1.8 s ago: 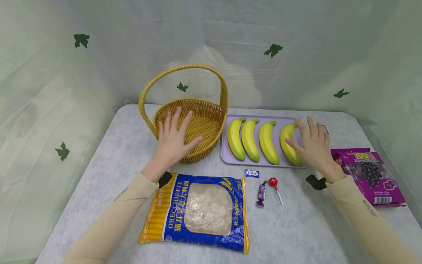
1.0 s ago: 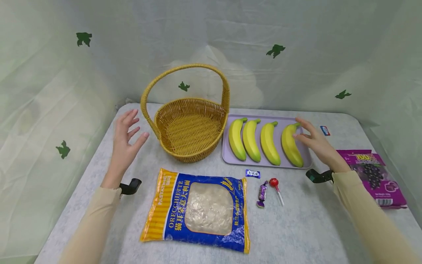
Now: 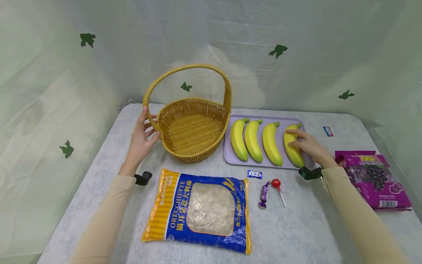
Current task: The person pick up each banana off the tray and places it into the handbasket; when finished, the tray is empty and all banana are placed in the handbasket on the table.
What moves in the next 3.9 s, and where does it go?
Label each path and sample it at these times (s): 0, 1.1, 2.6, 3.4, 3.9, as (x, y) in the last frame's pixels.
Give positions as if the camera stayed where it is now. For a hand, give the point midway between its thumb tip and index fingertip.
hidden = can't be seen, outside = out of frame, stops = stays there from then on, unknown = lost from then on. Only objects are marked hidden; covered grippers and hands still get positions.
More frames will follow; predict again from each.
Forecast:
yellow banana: (291, 145) (240, 140) (177, 132) (176, 137) (178, 136)
right hand: (281, 137) (230, 136) (167, 129) (169, 134) (180, 127)

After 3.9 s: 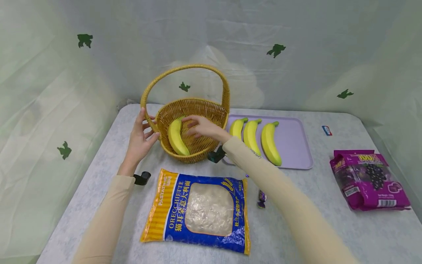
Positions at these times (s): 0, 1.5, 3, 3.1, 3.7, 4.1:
yellow banana: (268, 143) (268, 143) (261, 140) (256, 139) (218, 138) (200, 131)
right hand: (178, 127) (270, 133) (253, 133) (249, 132) (209, 132) (190, 124)

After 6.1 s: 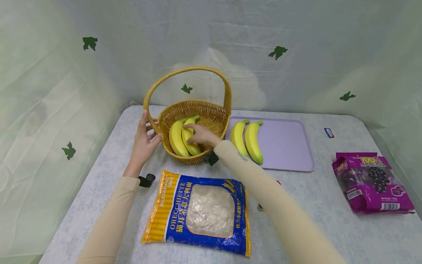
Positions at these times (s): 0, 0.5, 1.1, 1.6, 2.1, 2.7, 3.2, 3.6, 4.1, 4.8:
yellow banana: (252, 142) (252, 142) (252, 142) (252, 142) (252, 142) (252, 142) (251, 139) (236, 139) (215, 135) (199, 127)
right hand: (179, 134) (192, 127) (237, 126) (252, 133) (246, 136) (244, 134) (243, 130) (228, 131) (206, 128) (189, 119)

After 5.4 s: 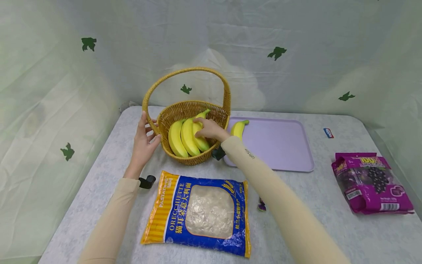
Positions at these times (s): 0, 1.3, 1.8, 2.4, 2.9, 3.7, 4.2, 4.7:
yellow banana: (237, 134) (237, 134) (237, 134) (237, 134) (237, 141) (238, 138) (227, 138) (213, 133)
right hand: (188, 128) (214, 115) (233, 126) (231, 133) (227, 134) (231, 129) (219, 129) (204, 125)

